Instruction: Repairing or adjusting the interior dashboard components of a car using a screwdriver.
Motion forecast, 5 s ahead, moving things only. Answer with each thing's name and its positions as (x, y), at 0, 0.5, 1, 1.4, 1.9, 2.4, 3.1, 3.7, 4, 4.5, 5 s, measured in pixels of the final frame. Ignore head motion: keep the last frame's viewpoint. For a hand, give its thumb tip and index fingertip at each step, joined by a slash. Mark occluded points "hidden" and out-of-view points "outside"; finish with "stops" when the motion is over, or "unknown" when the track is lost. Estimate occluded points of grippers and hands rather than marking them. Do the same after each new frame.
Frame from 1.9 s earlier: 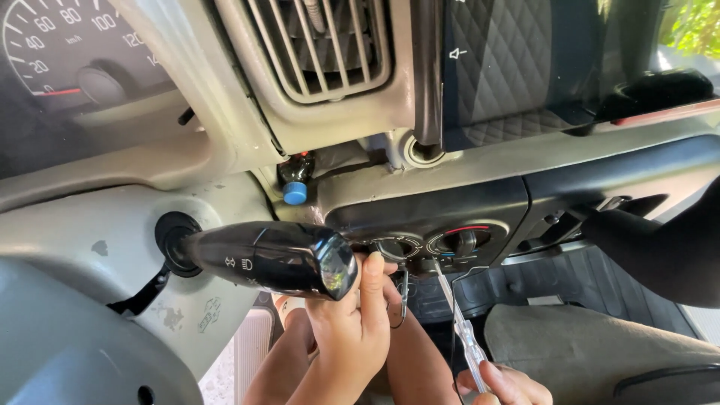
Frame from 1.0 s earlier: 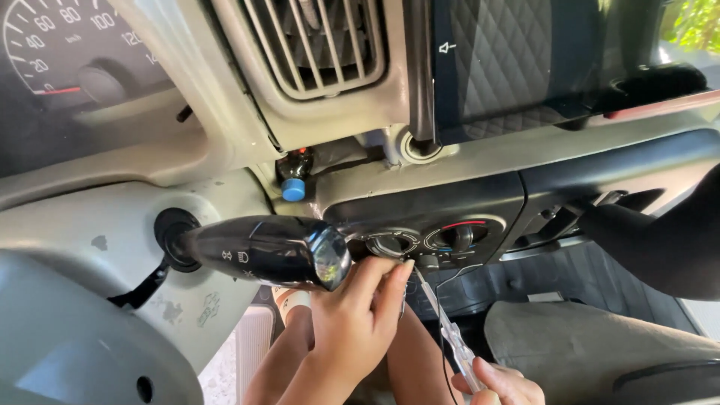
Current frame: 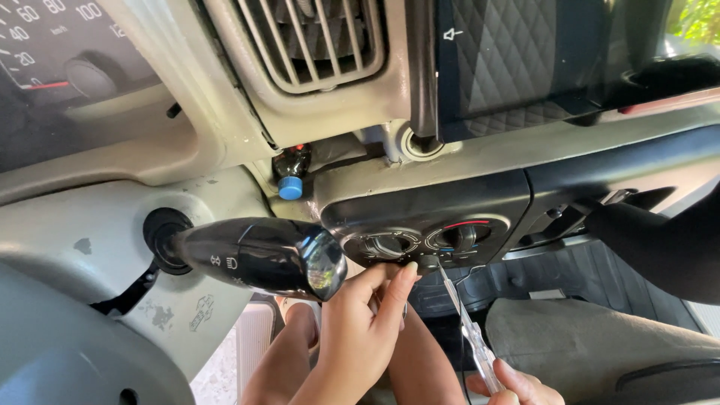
clear-handled tester screwdriver with black wire: (468, 327) (456, 331) (464, 331) (466, 328) (467, 323) (480, 323) (482, 321) (484, 322) (499, 322) stops
left hand: (411, 273)/(411, 303) (413, 276)/(411, 303) (409, 265)/(416, 307) (409, 265)/(433, 291) (406, 264)/(401, 323) (407, 264)/(398, 322) (408, 262)/(406, 321) stops
right hand: (498, 369)/(481, 373) (489, 397)/(484, 363) (494, 369)/(477, 370) (493, 382)/(490, 363) (502, 386)/(495, 356) (510, 380)/(504, 353) (509, 381)/(508, 349) (521, 377)/(512, 350) (537, 379)/(517, 358) (539, 378)/(529, 353) (535, 379)/(525, 354)

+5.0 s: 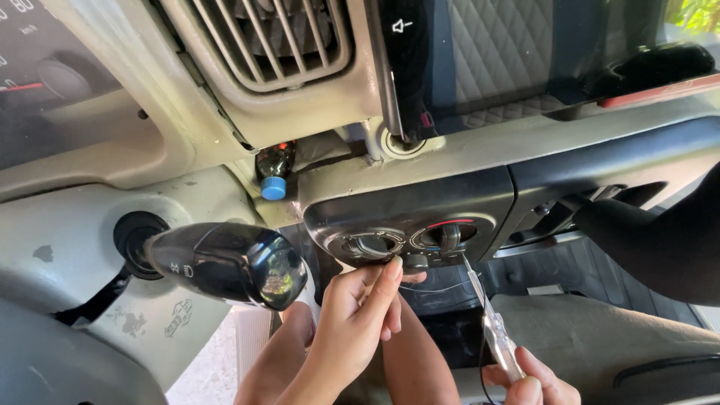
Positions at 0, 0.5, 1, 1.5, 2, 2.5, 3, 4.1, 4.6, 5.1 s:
clear-handled tester screwdriver with black wire: (492, 321) (481, 320) (471, 320) (472, 321) (469, 321) (480, 322) (489, 321) (476, 322) stops
left hand: (398, 262)/(398, 321) (398, 261)/(396, 320) (398, 263)/(393, 323) (399, 263)/(395, 323) (396, 263)/(393, 319) (395, 262)/(394, 322) (395, 264)/(393, 326) (394, 267)/(395, 323) (395, 270)/(395, 322) (398, 270)/(407, 307)
right hand: (530, 376)/(521, 351) (524, 375)/(514, 351) (508, 380)/(494, 350) (509, 369)/(498, 350) (501, 375)/(495, 352) (499, 378)/(508, 351) (509, 389)/(507, 356) (494, 385)/(489, 359) (493, 386)/(494, 357) (497, 382)/(492, 354)

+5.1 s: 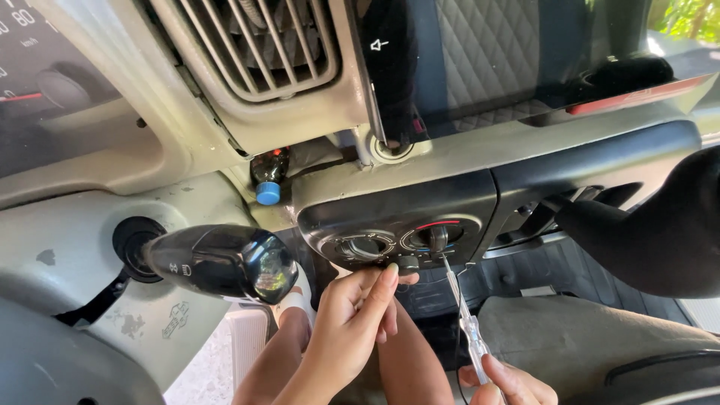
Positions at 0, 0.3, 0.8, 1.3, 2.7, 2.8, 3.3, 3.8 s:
clear-handled tester screwdriver with black wire: (468, 322) (464, 321) (470, 326) (468, 323) (458, 324) (458, 323) (458, 323) (447, 321)
left hand: (394, 272)/(403, 308) (394, 271)/(414, 294) (397, 271)/(398, 314) (398, 272)/(399, 317) (396, 275)/(389, 319) stops
right hand: (493, 382)/(487, 354) (487, 377)/(483, 355) (487, 389)/(490, 357) (506, 379)/(489, 356) (483, 384)/(479, 358) (482, 386)/(479, 357) (485, 387)/(479, 361) (478, 378)/(470, 352)

